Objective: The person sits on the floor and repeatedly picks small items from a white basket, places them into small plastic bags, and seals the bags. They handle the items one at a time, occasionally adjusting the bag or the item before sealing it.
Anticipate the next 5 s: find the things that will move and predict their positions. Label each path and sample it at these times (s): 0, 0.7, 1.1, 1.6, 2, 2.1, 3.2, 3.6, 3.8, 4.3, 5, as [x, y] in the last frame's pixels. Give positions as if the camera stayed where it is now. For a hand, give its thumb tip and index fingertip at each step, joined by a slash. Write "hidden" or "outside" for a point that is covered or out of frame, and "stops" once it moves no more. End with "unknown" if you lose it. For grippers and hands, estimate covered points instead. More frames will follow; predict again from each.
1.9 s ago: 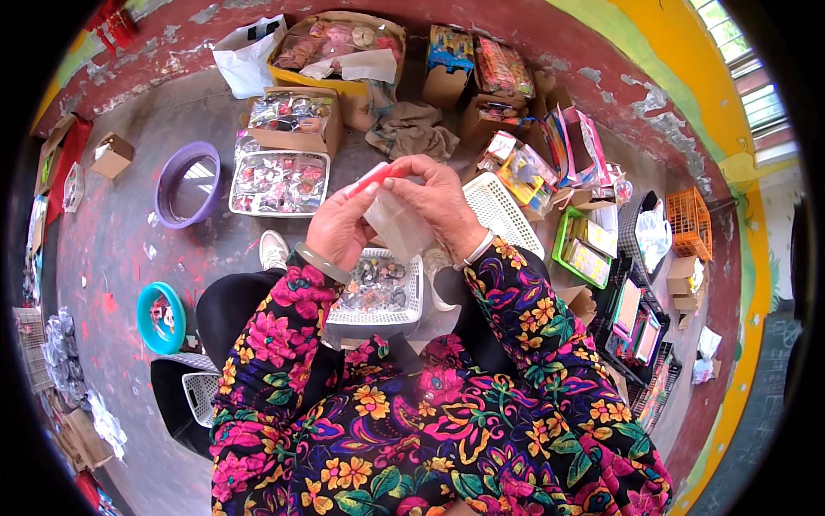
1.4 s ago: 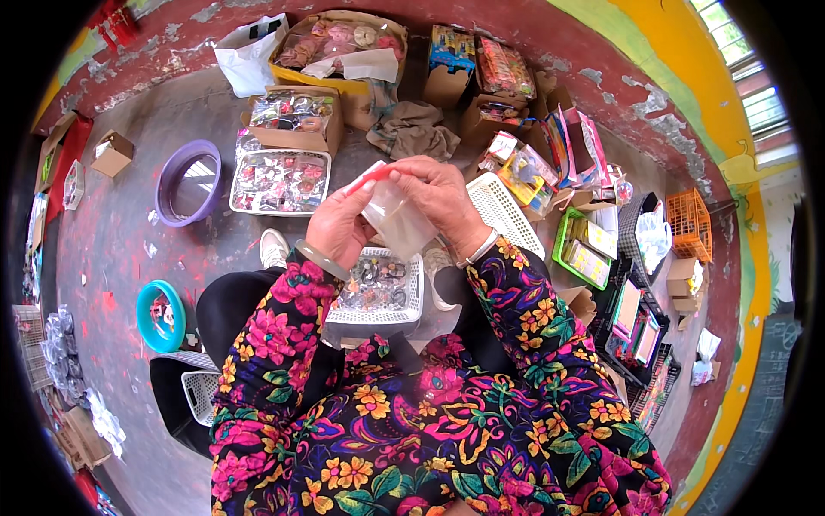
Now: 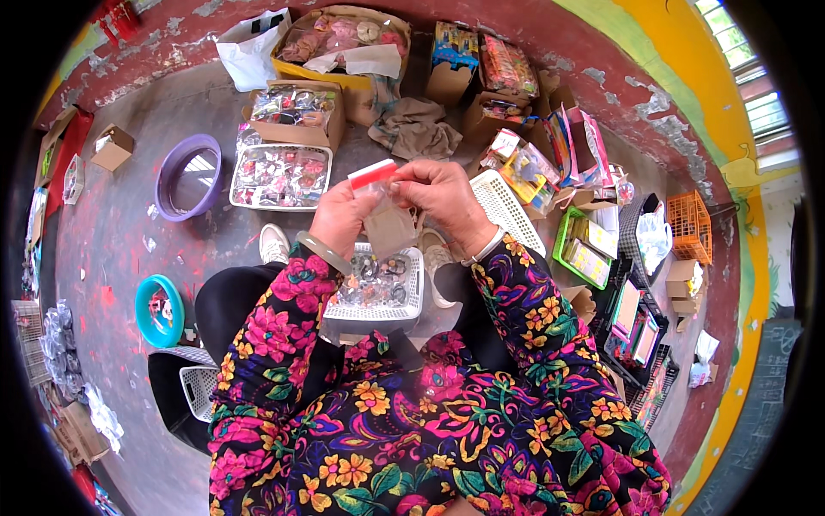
stack of clear bags with red tops: [383, 206] [363, 193] [367, 164] [518, 207] [510, 225] stops
single clear bag with red top: hidden [462, 206] [447, 232] hidden hidden hidden [396, 174] [382, 181] [387, 185] [381, 191] [380, 191]
left hand: [380, 191]/[388, 176] [348, 174]/[353, 159] [339, 158]/[346, 144] [357, 173]/[369, 174] unknown
right hand: [397, 188]/[393, 186] [452, 131]/[440, 146] [401, 174]/[393, 174] [521, 205]/[524, 209] [519, 244]/[519, 248] [523, 259]/[525, 261] [411, 139]/[393, 158] [402, 167]/[396, 179] [405, 167]/[400, 181] [399, 174]/[397, 180] [396, 175]/[395, 184]

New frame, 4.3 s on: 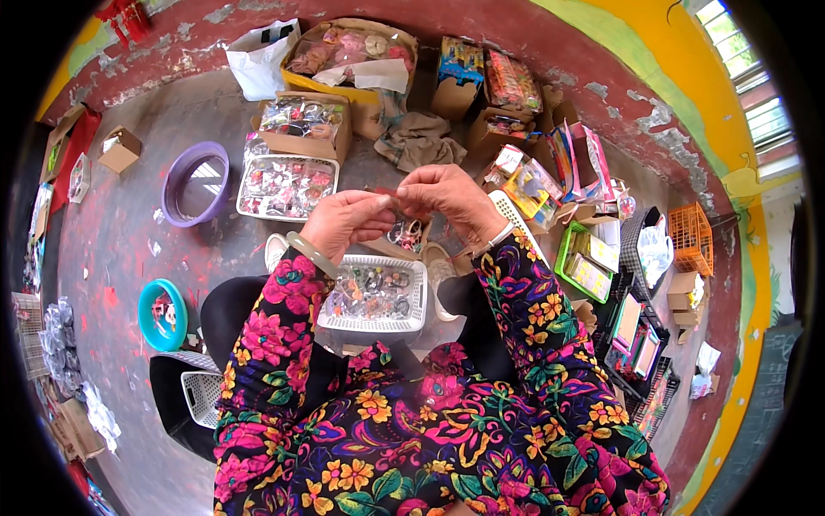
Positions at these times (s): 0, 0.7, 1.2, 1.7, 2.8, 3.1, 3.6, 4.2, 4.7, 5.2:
right hand: [403, 189]/[401, 195] [399, 190]/[398, 198] [401, 183]/[396, 191] [397, 190]/[395, 192] [382, 207]/[381, 199] [382, 207]/[383, 204] [407, 182]/[403, 172] [381, 217]/[380, 204] [379, 227]/[383, 221] [382, 223]/[390, 215]

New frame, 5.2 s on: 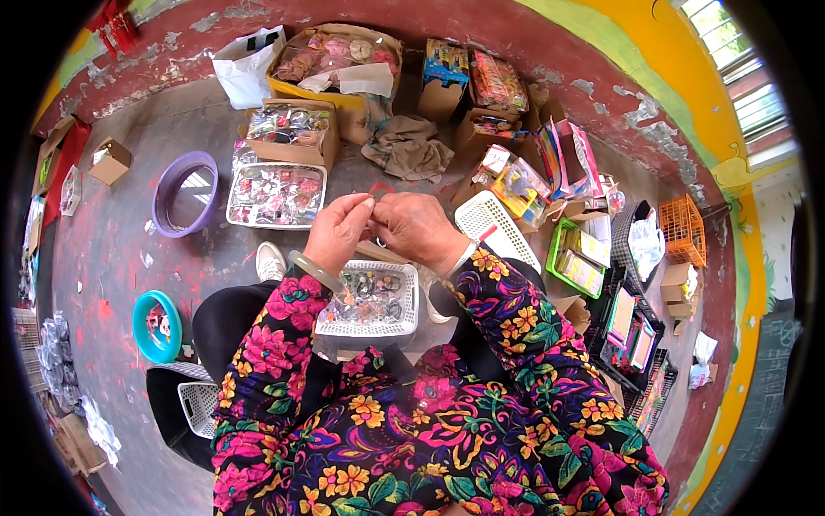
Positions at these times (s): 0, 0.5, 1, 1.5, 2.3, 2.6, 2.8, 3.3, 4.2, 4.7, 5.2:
single clear bag with red top: [378, 197] [359, 207] [356, 209] [331, 193] [328, 204] [323, 213] [326, 215] [330, 202] [342, 199] stops
dark hair tie with cream bead: hidden hidden hidden hidden hidden hidden hidden [396, 214] [388, 213] [381, 207] [414, 192]
left hand: [366, 204]/[373, 199] [351, 198]/[361, 197] [350, 201]/[361, 201] [319, 182]/[331, 181] [311, 201]/[326, 196] [303, 211]/[319, 206] [307, 211]/[324, 207] [313, 198]/[327, 193] [327, 194]/[340, 192] stops
right hand: [371, 228]/[379, 219] [371, 225]/[373, 218] [369, 225]/[367, 216] [404, 182]/[398, 177] [389, 239]/[382, 233] [379, 240]/[370, 233] [386, 237]/[383, 233] [397, 212]/[394, 205] [387, 208]/[397, 208] [383, 195]/[390, 201] [421, 154]/[412, 168]

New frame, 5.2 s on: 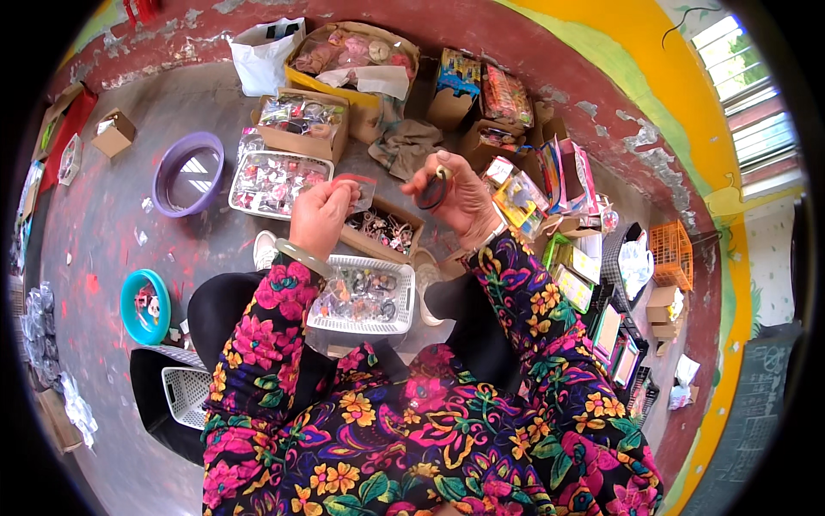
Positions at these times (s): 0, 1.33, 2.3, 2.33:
dark hair tie with cream bead: [433, 190] [382, 217] [380, 210] [382, 210]
right hand: [444, 154]/[433, 167] [390, 203]/[380, 198] [399, 206]/[373, 185] [399, 206]/[373, 185]

